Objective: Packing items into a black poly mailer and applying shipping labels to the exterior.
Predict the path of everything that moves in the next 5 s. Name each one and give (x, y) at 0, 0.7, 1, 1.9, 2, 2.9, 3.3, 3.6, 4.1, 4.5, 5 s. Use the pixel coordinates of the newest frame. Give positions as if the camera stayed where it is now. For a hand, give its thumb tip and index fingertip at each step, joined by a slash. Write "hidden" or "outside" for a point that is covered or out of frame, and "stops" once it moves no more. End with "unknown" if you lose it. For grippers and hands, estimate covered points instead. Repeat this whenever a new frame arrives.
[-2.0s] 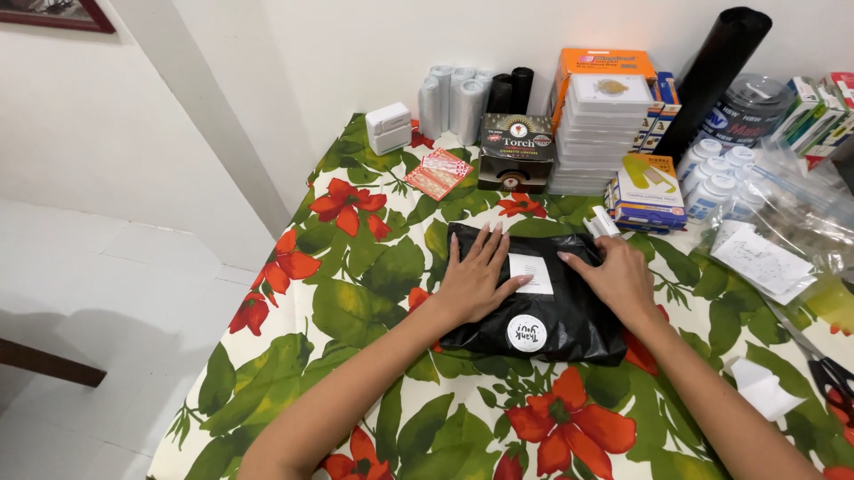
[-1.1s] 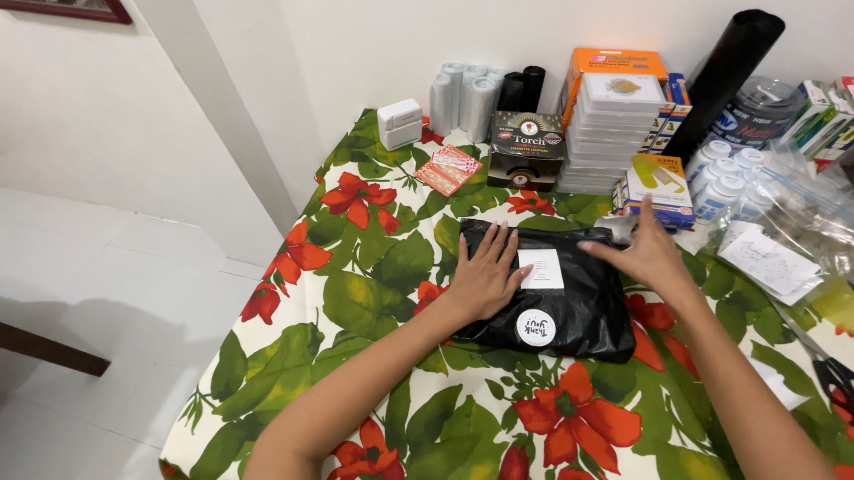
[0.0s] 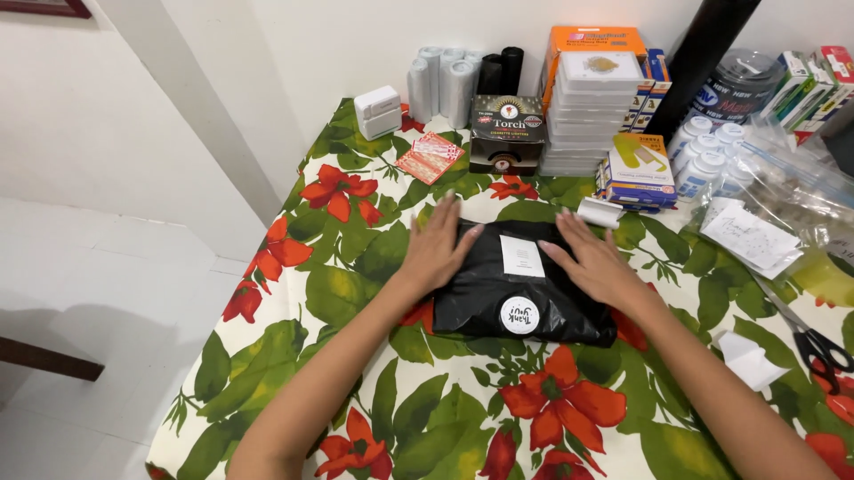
black poly mailer: (523, 281) (534, 297) (547, 313) (557, 330) (549, 330) (578, 385) stops
white printed label: (522, 257) (522, 257) (522, 257) (522, 257) (522, 257) (522, 257) (522, 257) (522, 257) (522, 257) (522, 257) (574, 404)
white handwritten label: (751, 361) (751, 361) (751, 361) (751, 361) (751, 361) (751, 361) (736, 326) (644, 322) (722, 340) stops
left hand: (483, 226)/(463, 207) (463, 267)/(457, 248) (467, 296)/(454, 271) (541, 327)/(547, 284) (513, 266)/(513, 238) (546, 331)/(552, 283) (562, 368)/(572, 327) (567, 415)/(586, 356) (546, 388)/(562, 325) (562, 378)/(568, 314) (546, 399)/(564, 302)
right hand: (543, 246)/(554, 220) (619, 295)/(618, 285) (653, 365)/(645, 374) (760, 298)/(762, 289) (805, 331)/(811, 359) (753, 356)/(779, 352) (751, 329)/(752, 316) (656, 321)/(651, 313) (757, 328)/(755, 310) (617, 381)/(608, 336) (556, 375)/(550, 389)

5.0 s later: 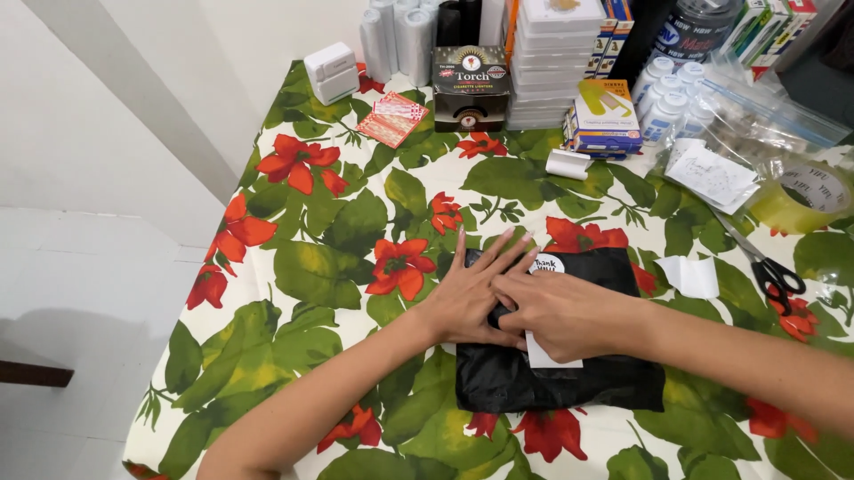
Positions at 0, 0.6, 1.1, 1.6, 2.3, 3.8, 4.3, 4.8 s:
white printed label: (552, 347) (558, 347) (561, 333) (572, 343) (583, 398) (650, 208) stops
white handwritten label: (690, 276) (690, 276) (690, 276) (690, 276) (690, 276) (690, 276) (693, 267) (712, 276)
left hand: (526, 347)/(538, 252) (525, 353)/(543, 264) (529, 345)/(543, 272) (527, 346)/(547, 266) (556, 337)/(581, 298) (659, 240)/(649, 219) (642, 259)/(685, 235) (661, 236)/(659, 264)
right hand: (534, 323)/(529, 337) (525, 342)/(523, 336) (550, 317)/(541, 311) (573, 339)/(584, 330) (595, 432)/(606, 442) (717, 214)/(699, 184) (721, 286)/(713, 282) (750, 291)/(751, 284)

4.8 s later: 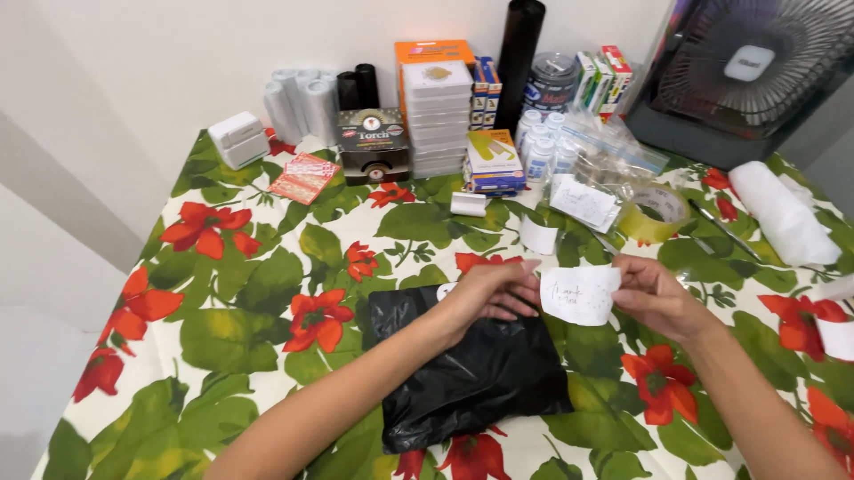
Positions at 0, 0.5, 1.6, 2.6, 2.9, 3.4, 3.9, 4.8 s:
black poly mailer: (467, 363) (467, 363) (467, 363) (467, 363) (467, 363) (467, 363) (480, 365) (478, 378)
white handwritten label: (579, 293) (489, 261) (443, 270) (474, 281) (465, 277) (481, 255) (488, 286) (535, 313)
left hand: (532, 265)/(541, 289) (467, 259)/(464, 255) (441, 264)/(419, 259) (450, 280)/(440, 283) (445, 278)/(434, 277) (420, 275)/(397, 236) (490, 415)/(491, 333) (492, 450)/(482, 360)
right hand: (613, 302)/(612, 295) (520, 236)/(495, 231) (467, 279)/(461, 247) (509, 274)/(506, 290) (480, 265)/(487, 265) (496, 249)/(508, 247) (507, 282)/(513, 281) (555, 320)/(566, 312)

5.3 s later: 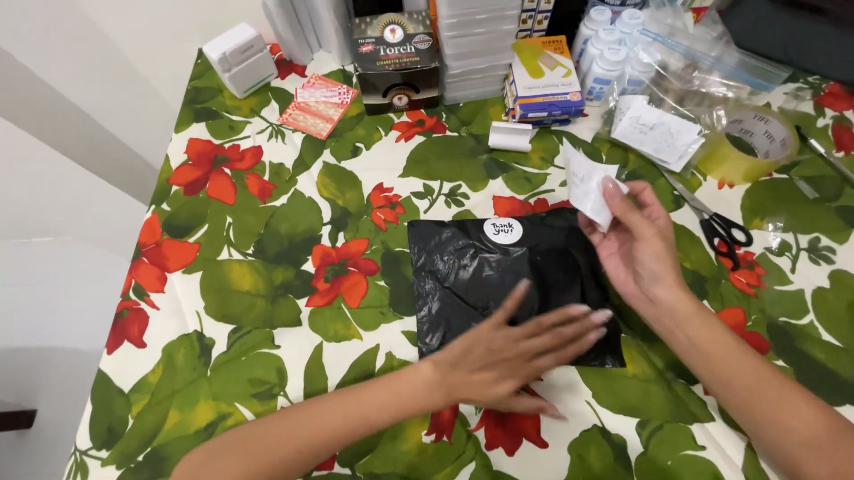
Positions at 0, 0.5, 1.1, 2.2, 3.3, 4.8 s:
white handwritten label: (590, 187) (514, 217) (499, 222) stops
left hand: (566, 420)/(603, 334) (470, 247)/(480, 254) (470, 216)/(462, 210) (470, 229)/(469, 217) (476, 235)/(471, 214) (537, 291)/(484, 214)
right hand: (609, 185)/(615, 190) (532, 203)/(542, 202) (515, 216)/(527, 207) (513, 216)/(520, 196) (516, 221)/(518, 199) (512, 219)/(501, 218)

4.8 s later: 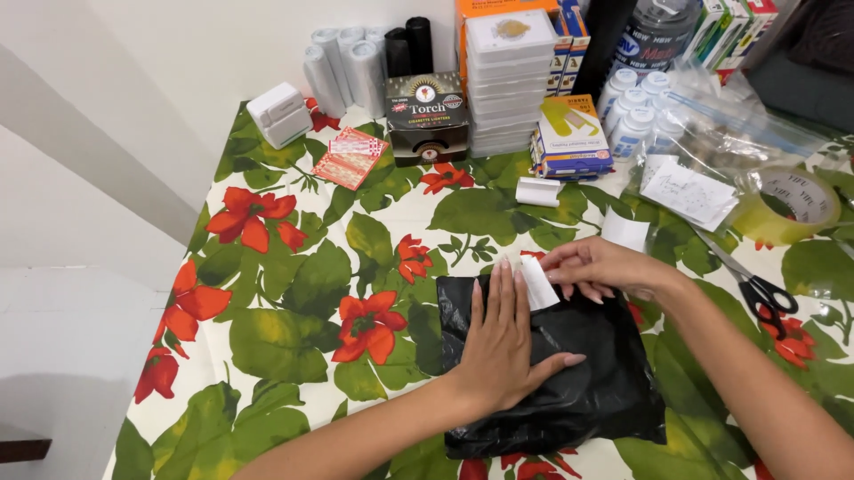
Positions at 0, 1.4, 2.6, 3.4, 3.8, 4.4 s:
white handwritten label: (534, 284) (524, 285) (539, 289) (544, 291) (546, 294) (550, 305)
curled white label backing: hidden hidden hidden (585, 285) (594, 288) (723, 333)
left hand: (577, 356)/(521, 273) (576, 365)/(526, 289) (574, 366)/(524, 285) (572, 369)/(523, 284) (573, 371)/(525, 285) (553, 332)/(508, 264)
right hand: (548, 277)/(535, 273) (527, 283)/(518, 261) (563, 279)/(548, 254) (582, 282)/(579, 256) (599, 284)/(598, 255) (741, 341)/(734, 321)

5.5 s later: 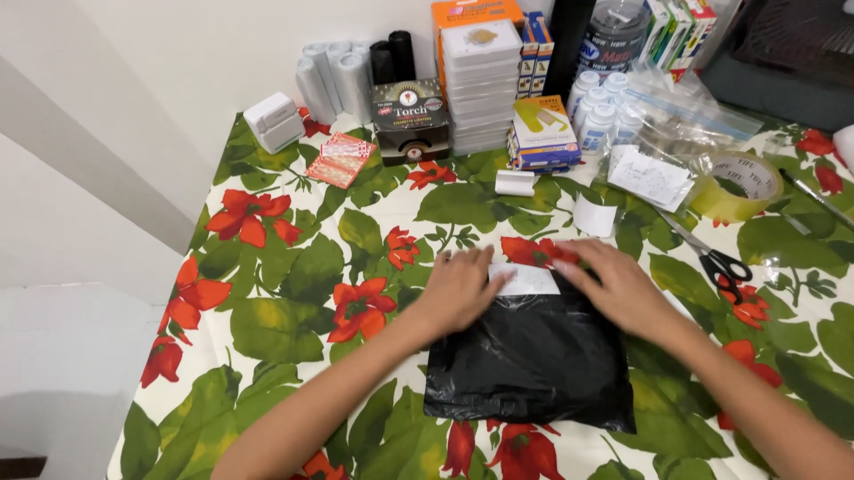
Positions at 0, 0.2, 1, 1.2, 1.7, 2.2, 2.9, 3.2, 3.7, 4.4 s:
black poly mailer: (528, 347) (531, 350) (556, 374) (561, 379) (514, 325) (528, 320) stops
white printed label: (594, 217) (594, 217) (594, 217) (594, 217) (594, 217) (594, 217) (588, 252) (577, 280) (587, 278) (580, 299)
white handwritten label: (523, 280) (523, 283) (538, 309) (541, 312) (500, 262) (511, 265) stops
left hand: (508, 280)/(492, 250) (505, 276)/(493, 280) (522, 291)/(516, 300) (526, 305)/(519, 306) (483, 248)/(482, 256) (563, 364)/(544, 290) (531, 281)/(533, 248) (566, 279)/(546, 288) (584, 309)/(565, 281) (581, 342)/(567, 304)
right hand: (558, 269)/(554, 249) (545, 279)/(538, 263) (562, 307)/(564, 288) (552, 294)/(563, 300) (514, 298)/(515, 259) (641, 249)/(608, 208) (614, 260)/(600, 205) (604, 281)/(583, 225) (594, 264)/(593, 213) (569, 285)/(560, 242)

